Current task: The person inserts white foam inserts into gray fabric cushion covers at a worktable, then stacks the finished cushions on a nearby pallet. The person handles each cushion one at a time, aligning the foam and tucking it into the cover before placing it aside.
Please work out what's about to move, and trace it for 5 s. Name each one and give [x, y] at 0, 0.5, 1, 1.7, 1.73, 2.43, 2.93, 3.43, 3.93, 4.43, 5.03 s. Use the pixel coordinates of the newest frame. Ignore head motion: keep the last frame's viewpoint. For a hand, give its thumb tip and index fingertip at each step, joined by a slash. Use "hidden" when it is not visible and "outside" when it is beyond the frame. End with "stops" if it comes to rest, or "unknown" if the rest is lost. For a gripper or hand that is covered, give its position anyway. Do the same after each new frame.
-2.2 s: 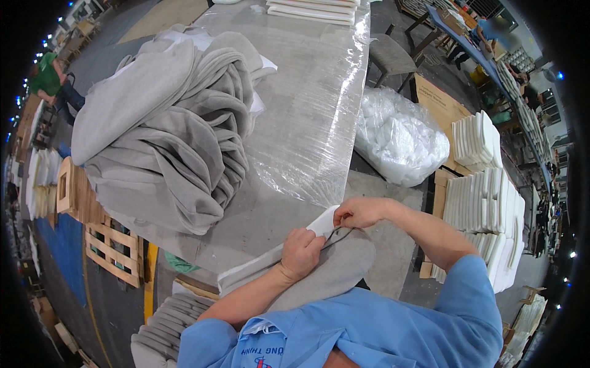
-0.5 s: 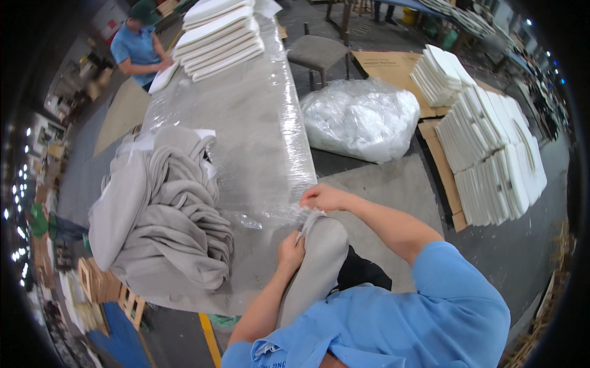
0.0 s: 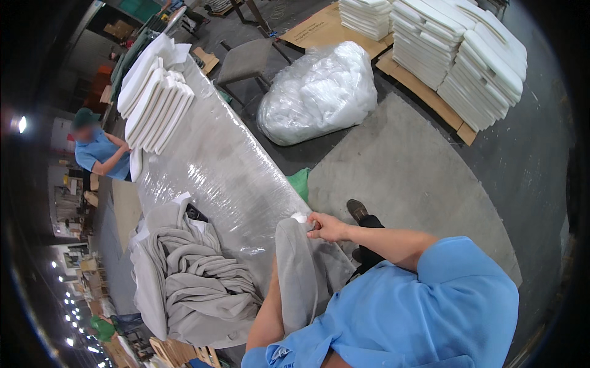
gray fabric cushion with white foam insert: [302, 276] [331, 263] [343, 262] [347, 260] [347, 262] [322, 260] [329, 262] [337, 260] [340, 262] stops
left hand: [289, 237]/[298, 239] [312, 231]/[313, 233] [323, 226]/[323, 233] [331, 215]/[329, 222] [332, 215]/[330, 222] [310, 219]/[313, 225] [319, 221]/[318, 224] [332, 223]/[326, 225] [339, 225]/[331, 227] stops
right hand: [307, 234]/[307, 226] [339, 215]/[335, 217] [345, 208]/[338, 220] [348, 210]/[340, 227] [348, 211]/[340, 229] [339, 215]/[334, 234] [337, 206]/[337, 217] [333, 217]/[333, 219] [341, 219]/[338, 220] [341, 219]/[339, 219] [338, 219]/[342, 216]

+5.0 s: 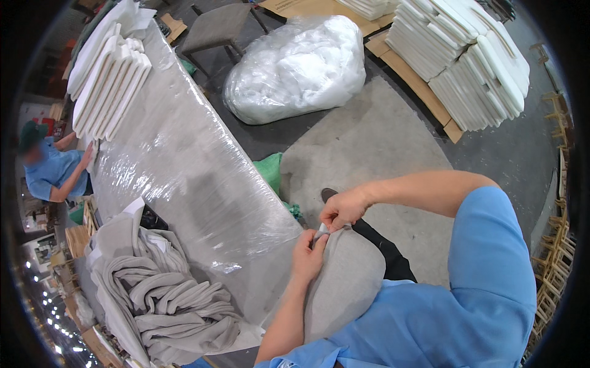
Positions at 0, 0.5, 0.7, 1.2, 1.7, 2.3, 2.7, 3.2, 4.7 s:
gray fabric cushion with white foam insert: [334, 285] [337, 282] [340, 281] [340, 280] [331, 284] [340, 283] [342, 286] [331, 280] [318, 279]
left hand: [327, 237]/[320, 241] [332, 222]/[326, 230] [333, 219]/[328, 228] [332, 218]/[328, 226] [331, 225]/[323, 230] [337, 219]/[331, 228] [336, 221]/[332, 231] [323, 224]/[324, 222] [303, 258]/[295, 247]
right hand: [331, 234]/[336, 229] [337, 218]/[344, 218] [338, 219]/[345, 219] [336, 220]/[341, 221] [337, 221]/[339, 223] [340, 221]/[344, 224] [341, 228]/[343, 229] [325, 229]/[327, 232] [340, 208]/[319, 213]

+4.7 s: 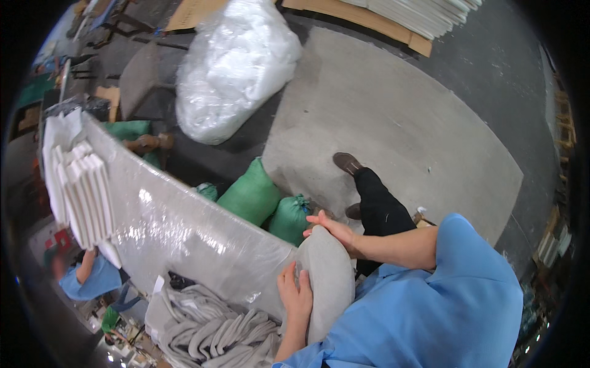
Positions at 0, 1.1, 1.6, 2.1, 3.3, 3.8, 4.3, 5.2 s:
gray fabric cushion with white foam insert: [325, 283] outside [314, 334] [322, 262] [314, 313] [308, 287] [308, 295] [304, 286]
left hand: [303, 272]/[294, 262] outside/[271, 358] [271, 316]/[248, 318] [297, 307]/[294, 291] [307, 320]/[263, 311] [291, 270]/[274, 248] [312, 235]/[303, 229] [301, 222]/[299, 228]
right hand: [318, 208]/[305, 217] outside [309, 355]/[261, 327] [359, 198]/[347, 193] [307, 268]/[311, 259] [312, 243]/[308, 247] [314, 241]/[310, 250] [311, 225]/[307, 235]

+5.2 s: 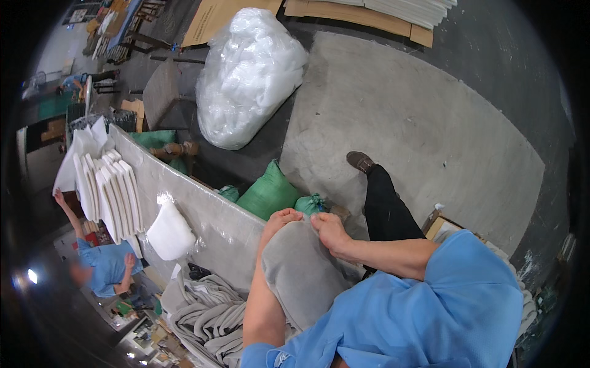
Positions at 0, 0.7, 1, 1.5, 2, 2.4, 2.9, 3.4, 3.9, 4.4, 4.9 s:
gray fabric cushion with white foam insert: [302, 274] [336, 258] [348, 253] [351, 248] [336, 258] [319, 277] [323, 271] [324, 272] [323, 279] [326, 275] [327, 287]
left hand: [300, 213]/[298, 218] [317, 197]/[316, 207] [324, 198]/[325, 207] [321, 203]/[322, 211] [306, 234]/[310, 236] [293, 286]/[299, 286] [318, 290]/[317, 292] [319, 299]/[328, 294] [320, 303]/[329, 303] [322, 304]/[332, 301] [329, 317]/[331, 308]
right hand: [311, 216]/[308, 226] [322, 199]/[317, 209] [327, 203]/[324, 208] [331, 207]/[330, 214] [303, 213]/[300, 206] [284, 258]/[278, 243] [288, 267]/[286, 255] [282, 259]/[287, 248] [275, 267]/[279, 256] [279, 260]/[283, 249] [288, 279]/[283, 272]

